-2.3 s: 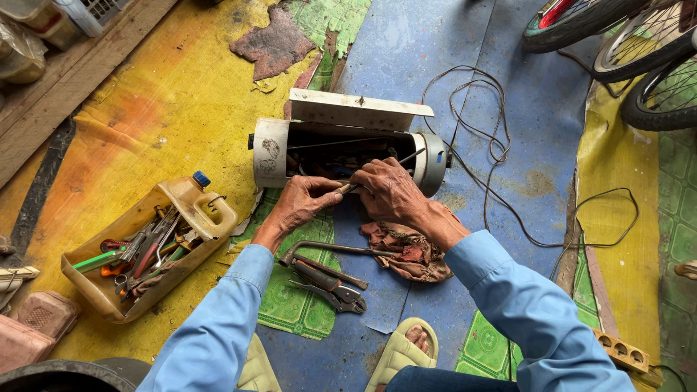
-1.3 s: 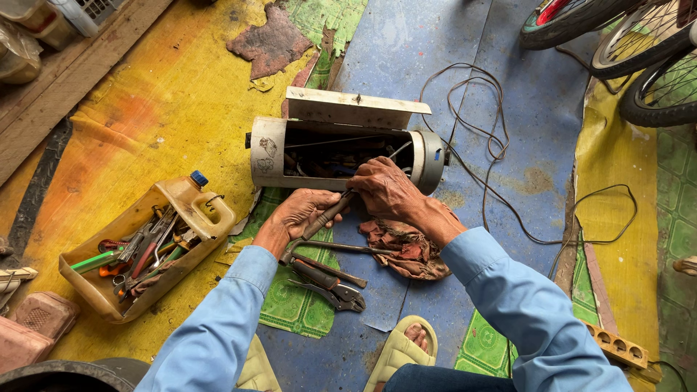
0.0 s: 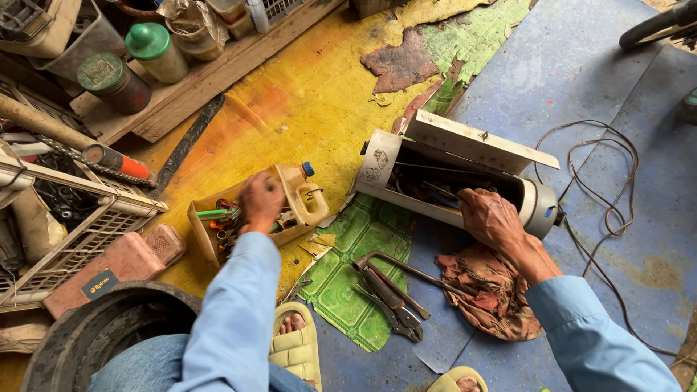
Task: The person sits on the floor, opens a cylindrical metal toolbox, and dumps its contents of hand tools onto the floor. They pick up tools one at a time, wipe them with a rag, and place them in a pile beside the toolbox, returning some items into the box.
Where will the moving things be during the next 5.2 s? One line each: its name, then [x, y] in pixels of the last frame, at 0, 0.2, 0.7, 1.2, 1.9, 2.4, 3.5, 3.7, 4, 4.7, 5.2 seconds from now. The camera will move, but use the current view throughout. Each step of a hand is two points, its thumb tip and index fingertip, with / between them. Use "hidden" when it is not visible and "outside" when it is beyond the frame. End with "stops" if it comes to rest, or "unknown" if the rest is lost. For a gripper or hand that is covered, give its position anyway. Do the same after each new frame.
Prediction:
short dark metal tube: hidden hidden hidden [236, 195] [308, 185] [389, 189] [406, 196] [413, 191] [415, 187] hidden hidden
left hand: [277, 174]/[276, 173] [264, 191]/[259, 180] [270, 195]/[268, 195] [254, 162]/[256, 164] [310, 160]/[310, 163] [397, 179]/[394, 180] [406, 196]/[400, 189] [406, 188]/[401, 184] [398, 191]/[397, 186] [398, 194]/[402, 173] [397, 194]/[407, 175]
right hand: [460, 203]/[461, 197] [463, 203]/[462, 199] [413, 193]/[404, 187] [278, 206]/[270, 202] [354, 212]/[351, 208] [386, 210]/[395, 218] [476, 197]/[480, 188] [467, 206]/[473, 198] [444, 215]/[450, 204] [461, 193]/[463, 193] [466, 193]/[463, 188]

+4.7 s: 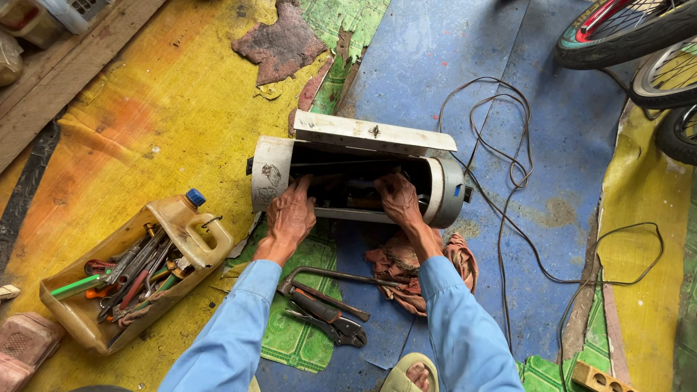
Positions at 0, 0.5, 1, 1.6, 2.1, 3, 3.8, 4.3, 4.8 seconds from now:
left hand: [309, 199]/[308, 176] [308, 200]/[315, 176] [308, 202]/[315, 176] [309, 202]/[321, 171] [309, 202]/[322, 171] [309, 202]/[320, 182] [281, 153]/[249, 145] [259, 136]/[254, 162] [250, 140]/[254, 160]
right hand: [376, 180]/[379, 178] [381, 180]/[377, 174] [362, 199]/[366, 186] [384, 176]/[381, 162] [396, 184]/[391, 178] [400, 179]/[391, 175] [469, 168]/[456, 180] [434, 161]/[445, 147] [426, 168]/[451, 191]

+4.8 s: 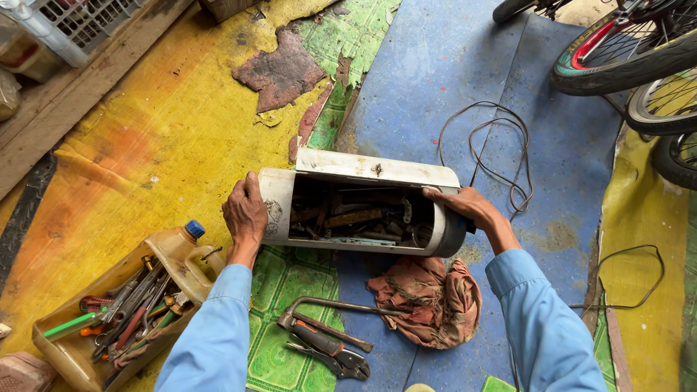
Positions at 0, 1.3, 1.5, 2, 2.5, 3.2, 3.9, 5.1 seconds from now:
white cylindrical toolbox with hinged lid: [359, 209] [369, 178] [394, 182] [421, 187] [410, 193] [379, 216] [375, 237] [366, 223]
left hand: [251, 170]/[255, 188] [282, 161]/[263, 165] [271, 177]/[274, 173] [330, 265]/[306, 231] [289, 177]/[295, 173] [276, 187]/[281, 192] [282, 208]/[293, 202] [240, 209]/[243, 187]
right hand: [427, 193]/[452, 215] [447, 169]/[467, 170] [474, 175]/[490, 183] [496, 189]/[511, 195] [498, 203]/[510, 204] [455, 244]/[475, 222] [471, 228]/[460, 212] [484, 222]/[512, 184]

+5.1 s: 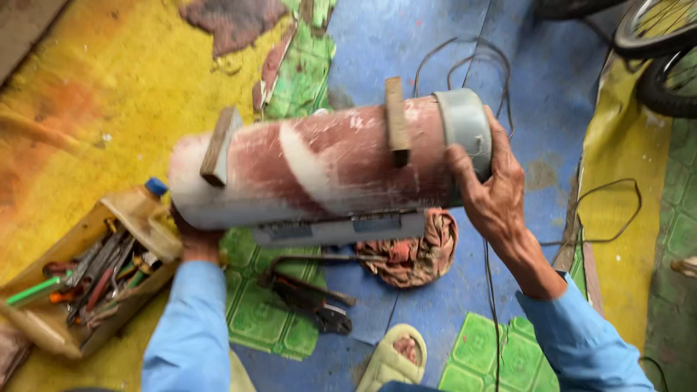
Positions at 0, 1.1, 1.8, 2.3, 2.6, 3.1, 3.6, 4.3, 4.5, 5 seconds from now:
white cylindrical toolbox with hinged lid: [332, 166] [358, 143] [432, 97] [390, 114] [389, 126] [328, 106] [258, 54] [335, 71] [405, 58] [442, 118]
left hand: [197, 159]/[200, 137] [285, 92]/[260, 60] [415, 106]/[371, 40] [327, 81]/[299, 51] [220, 152]/[246, 136] [209, 114]/[236, 102] [145, 115]/[171, 128] [196, 60]/[188, 44] outside [500, 154]/[511, 109]
right hand: [454, 153]/[483, 111] [481, 142]/[457, 132] [516, 117]/[491, 102] [500, 110]/[486, 114] [514, 125]/[570, 69] [400, 144]/outside [246, 63]/outside [488, 75]/[481, 64] [524, 100]/[496, 85] [504, 167]/[468, 174]

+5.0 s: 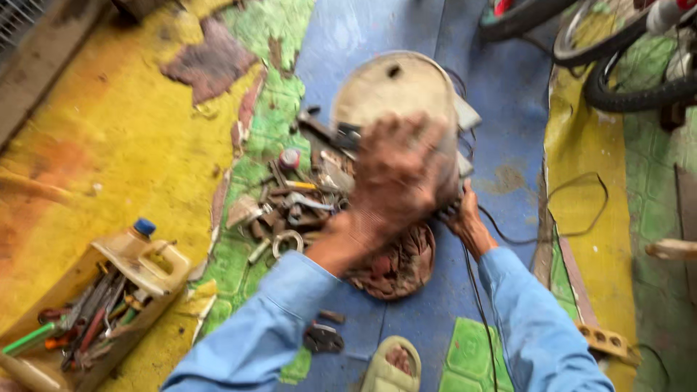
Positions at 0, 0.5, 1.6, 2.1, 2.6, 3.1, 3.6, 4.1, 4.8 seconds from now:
white cylindrical toolbox with hinged lid: [401, 136] [266, 133] [169, 179] [168, 175] [175, 171] [172, 159] [177, 155] [197, 145] [198, 144]
black power cable: [490, 223] [490, 223] [458, 166] [458, 133] [496, 173] [551, 230] stops
left hand: [440, 160]/[440, 121] [129, 121]/[104, 85] [78, 162]/[58, 154] [135, 244]/[137, 173] [171, 224]/[193, 181] [153, 224]/[156, 159] [99, 138]/[98, 127] [107, 90]/[72, 46] [111, 146]/[85, 174]
right hand: [470, 174]/[441, 185] [412, 104]/[405, 112] [449, 202]/[472, 189] [470, 200]/[473, 204] unknown

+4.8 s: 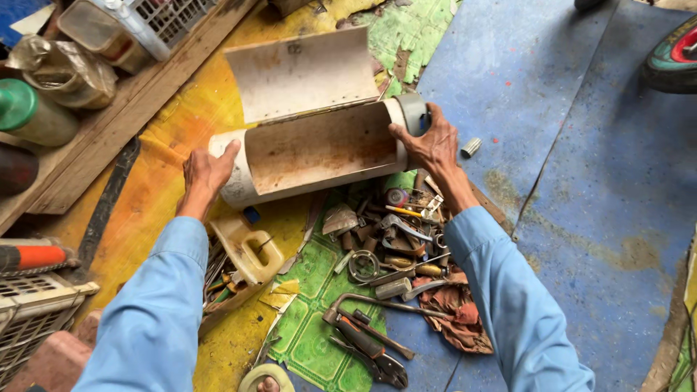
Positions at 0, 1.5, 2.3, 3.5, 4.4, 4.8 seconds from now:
white cylindrical toolbox with hinged lid: [316, 147] [293, 133] [315, 162] stops
reddish-brown rag: [455, 314] [455, 314] [473, 305] [542, 337] [507, 323] [525, 287]
claw hammer with wooden handle: [488, 207] [477, 177] [447, 229] [447, 229] [462, 225] [565, 350]
left hand: [242, 135]/[213, 154] [232, 164]/[201, 160] [380, 214]/[371, 195] [548, 339]/[567, 333] [447, 246]/[428, 246] [508, 374]/[488, 354]
right hand: [388, 127]/[425, 101] [470, 192]/[487, 195] [473, 274]/[472, 242] [604, 328]/[602, 297] [581, 324]/[565, 297] [581, 281]/[565, 291]

